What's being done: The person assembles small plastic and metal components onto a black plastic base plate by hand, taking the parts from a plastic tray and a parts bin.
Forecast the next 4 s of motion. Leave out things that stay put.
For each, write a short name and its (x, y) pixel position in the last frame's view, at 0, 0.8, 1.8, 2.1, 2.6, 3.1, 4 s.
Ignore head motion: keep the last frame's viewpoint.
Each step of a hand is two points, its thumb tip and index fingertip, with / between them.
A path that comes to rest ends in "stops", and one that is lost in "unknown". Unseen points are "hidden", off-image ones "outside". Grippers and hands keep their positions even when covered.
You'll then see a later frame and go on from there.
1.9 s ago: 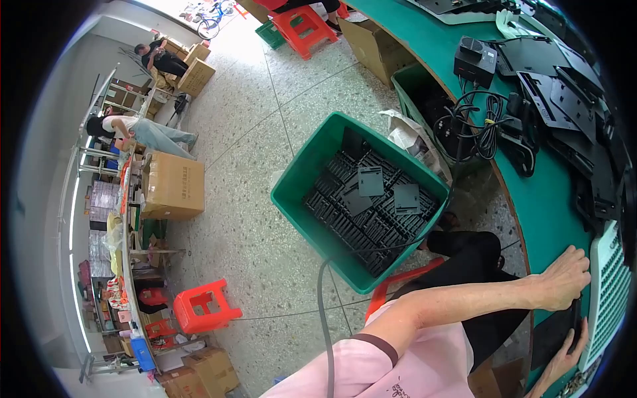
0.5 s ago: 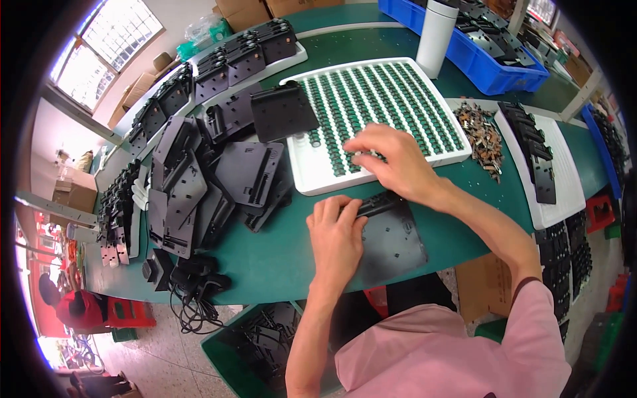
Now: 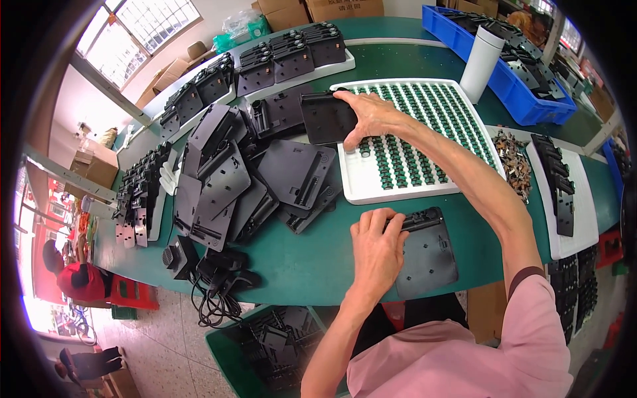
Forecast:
black plastic base plate: (328, 117) (295, 132) (293, 146) stops
round green and silver component: hidden hidden (367, 152) (383, 147) (432, 212) (428, 214) (429, 217)
right hand: (351, 151)/(339, 97) (310, 133)/(299, 100) (371, 146)/(370, 145) (386, 158)/(377, 151) (435, 215)/(429, 208) (436, 219)/(430, 208) (440, 221)/(429, 206)

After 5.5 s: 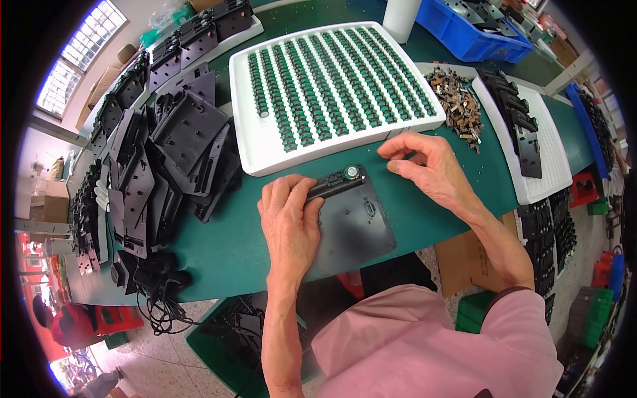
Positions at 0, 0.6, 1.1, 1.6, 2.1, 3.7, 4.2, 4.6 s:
small brown and metal switch: hidden hidden (447, 121) (400, 183) (371, 200) (375, 189) (373, 206) (372, 206)
right hand: (392, 165)/(382, 155) (478, 134)/(473, 128) (449, 127)/(445, 119) (406, 187)/(402, 175) (384, 217)/(387, 205) (383, 190)/(376, 183) (377, 215)/(372, 200) (372, 214)/(372, 201)

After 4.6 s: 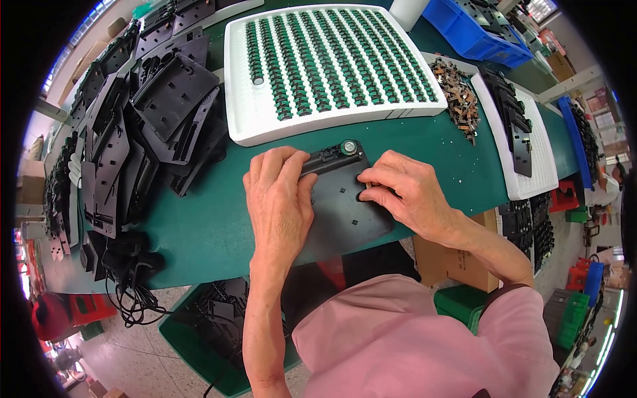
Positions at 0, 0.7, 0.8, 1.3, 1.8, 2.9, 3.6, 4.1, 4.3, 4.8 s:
black plastic base plate: (344, 200) (343, 200) (343, 200) (340, 199) (340, 197) (503, 163) (509, 164) (508, 164) (511, 165) (515, 162)
round green and silver component: (347, 147) (346, 147) (346, 147) (339, 144) (338, 141) (524, 126) (526, 137) (524, 137) (528, 139) (531, 139)
small brown and metal switch: (365, 187) (366, 187) (365, 185) (361, 186) (360, 181) (526, 164) (525, 163) (524, 163) (527, 165) hidden
right hand: (364, 196)/(366, 181) (367, 195)/(362, 181) (367, 195)/(363, 182) (366, 194)/(362, 180) (372, 191)/(366, 166) (530, 191)/(525, 159) (528, 182)/(526, 165) (526, 180)/(525, 169) (526, 177)/(528, 167) (501, 164)/(530, 143)

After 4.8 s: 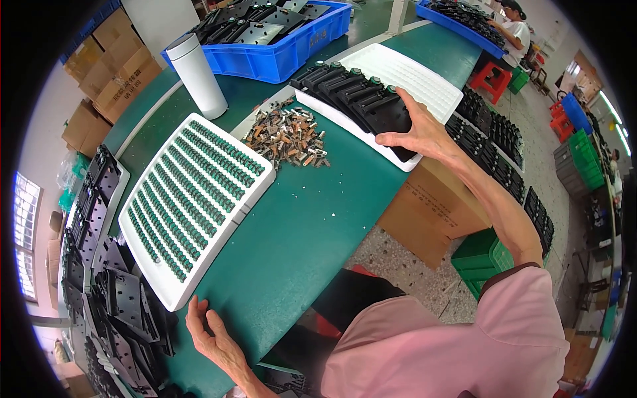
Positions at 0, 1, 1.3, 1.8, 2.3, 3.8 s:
black plastic base plate: (126, 298) (126, 298) (126, 298) (126, 298) (128, 280) (249, 314)
left hand: (207, 309)/(194, 298) (211, 312)/(196, 300) (230, 300)/(212, 287) (239, 292)/(220, 282) (237, 291)/(222, 282) (238, 300)/(217, 290)
right hand: (378, 145)/(398, 91) (373, 134)/(397, 84) (345, 167)/(335, 101) (150, 299)/(129, 258) (132, 259)/(129, 241) (165, 247)/(164, 244)

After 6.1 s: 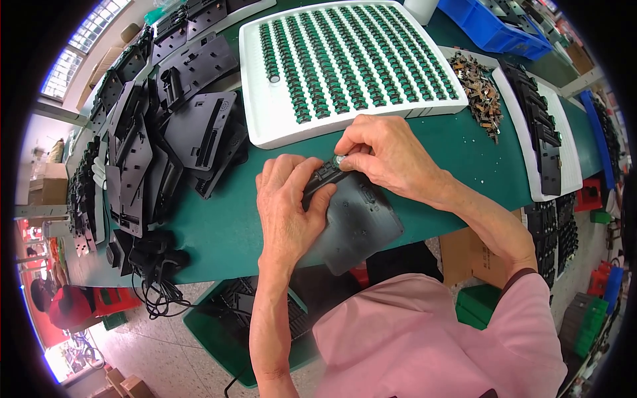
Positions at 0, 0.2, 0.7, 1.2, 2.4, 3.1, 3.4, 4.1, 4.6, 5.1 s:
small brown and metal switch: hidden hidden hidden hidden (464, 130) (453, 153) (418, 171) (366, 192) stops
right hand: (345, 160)/(341, 152) (344, 163)/(349, 157) (349, 164)/(343, 153) (346, 164)/(346, 157) (470, 139)/(469, 131) (457, 156)/(453, 147) (426, 170)/(416, 162) (373, 200)/(370, 191) stops

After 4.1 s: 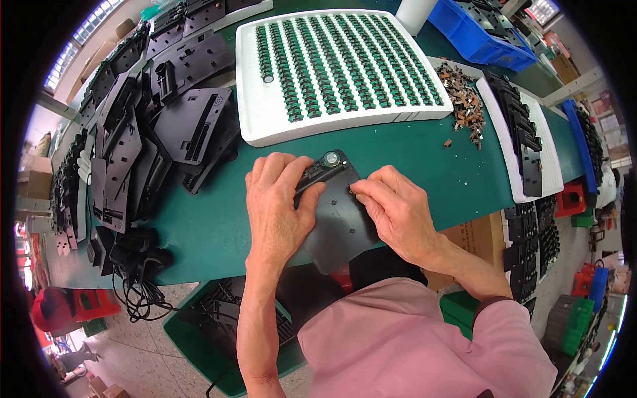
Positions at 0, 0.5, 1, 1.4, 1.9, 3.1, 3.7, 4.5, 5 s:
black plastic base plate: (338, 211) (339, 211) (339, 211) (338, 211) (336, 210) (550, 144) (537, 128) (513, 105) (507, 101)
round green and silver component: (330, 158) (331, 158) (331, 158) (330, 157) (327, 157) (566, 121) (548, 114) (519, 85) (513, 83)
small brown and metal switch: (353, 192) (357, 195) (356, 192) (356, 193) (355, 193) (567, 149) (549, 134) (525, 106) (517, 103)
left hand: (317, 188)/(308, 164) (318, 187)/(308, 162) (315, 188)/(306, 166) (314, 186)/(303, 165) (311, 185)/(301, 164) (263, 171)/(253, 151) (252, 178)/(241, 164) (249, 183)/(241, 172) (251, 183)/(242, 173)
right hand: (360, 200)/(357, 191) (360, 203)/(361, 192) (363, 201)/(359, 190) (364, 204)/(363, 187) (365, 215)/(361, 175) (568, 159)/(567, 145) (550, 139)/(550, 130) (526, 110)/(524, 103) (520, 111)/(519, 106)

